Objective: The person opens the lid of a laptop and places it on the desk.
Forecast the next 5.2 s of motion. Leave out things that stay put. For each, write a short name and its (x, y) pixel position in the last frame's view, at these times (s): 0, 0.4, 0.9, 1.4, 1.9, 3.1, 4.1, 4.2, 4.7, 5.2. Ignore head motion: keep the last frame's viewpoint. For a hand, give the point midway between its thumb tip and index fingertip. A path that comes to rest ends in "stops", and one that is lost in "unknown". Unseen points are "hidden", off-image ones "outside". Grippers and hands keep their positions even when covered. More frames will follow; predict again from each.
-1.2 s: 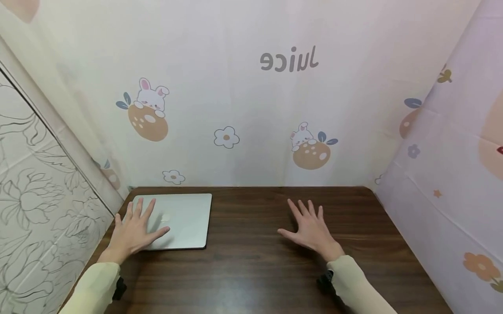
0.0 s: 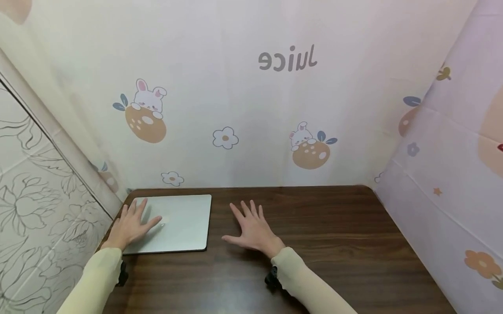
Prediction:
silver laptop: (164, 222) (164, 222) (164, 222) (164, 222) (165, 222) (167, 223) (168, 225) (169, 225) (172, 227) (174, 228)

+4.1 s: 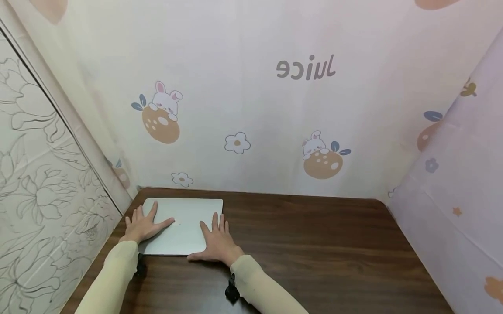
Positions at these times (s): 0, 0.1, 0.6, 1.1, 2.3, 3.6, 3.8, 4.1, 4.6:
silver laptop: (177, 225) (178, 226) (180, 227) (182, 229) hidden (196, 235) stops

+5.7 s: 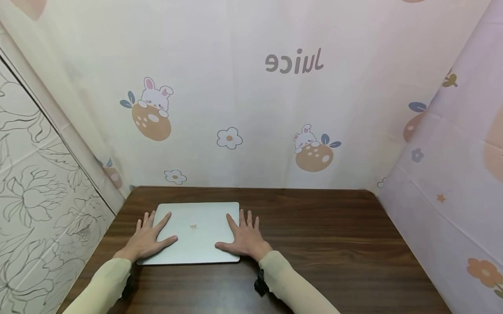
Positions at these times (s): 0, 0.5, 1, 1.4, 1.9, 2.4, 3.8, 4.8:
silver laptop: (193, 232) (197, 232) (202, 233) (205, 234) (210, 235) (216, 236) (231, 237) (237, 237)

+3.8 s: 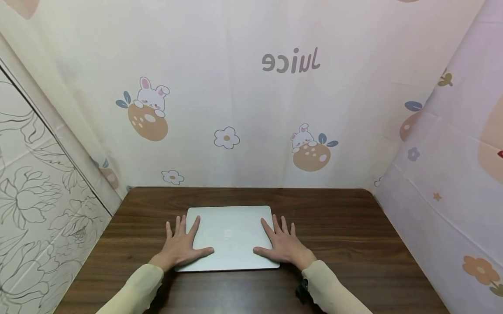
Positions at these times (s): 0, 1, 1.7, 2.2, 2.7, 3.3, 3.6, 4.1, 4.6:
silver laptop: (229, 237) (234, 237) (238, 237) (240, 237) (243, 238) (245, 238) (247, 238) (249, 238) hidden
left hand: (212, 233) (218, 233) (223, 234) (225, 234) (227, 234) unknown

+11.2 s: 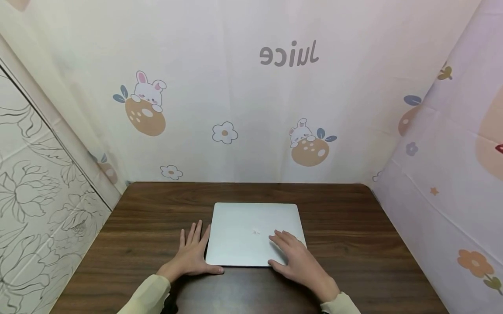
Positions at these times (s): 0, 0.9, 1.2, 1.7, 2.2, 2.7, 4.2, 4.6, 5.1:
right hand: (277, 251) (260, 261) (261, 262) (264, 260) (265, 261) (265, 261) (265, 255) stops

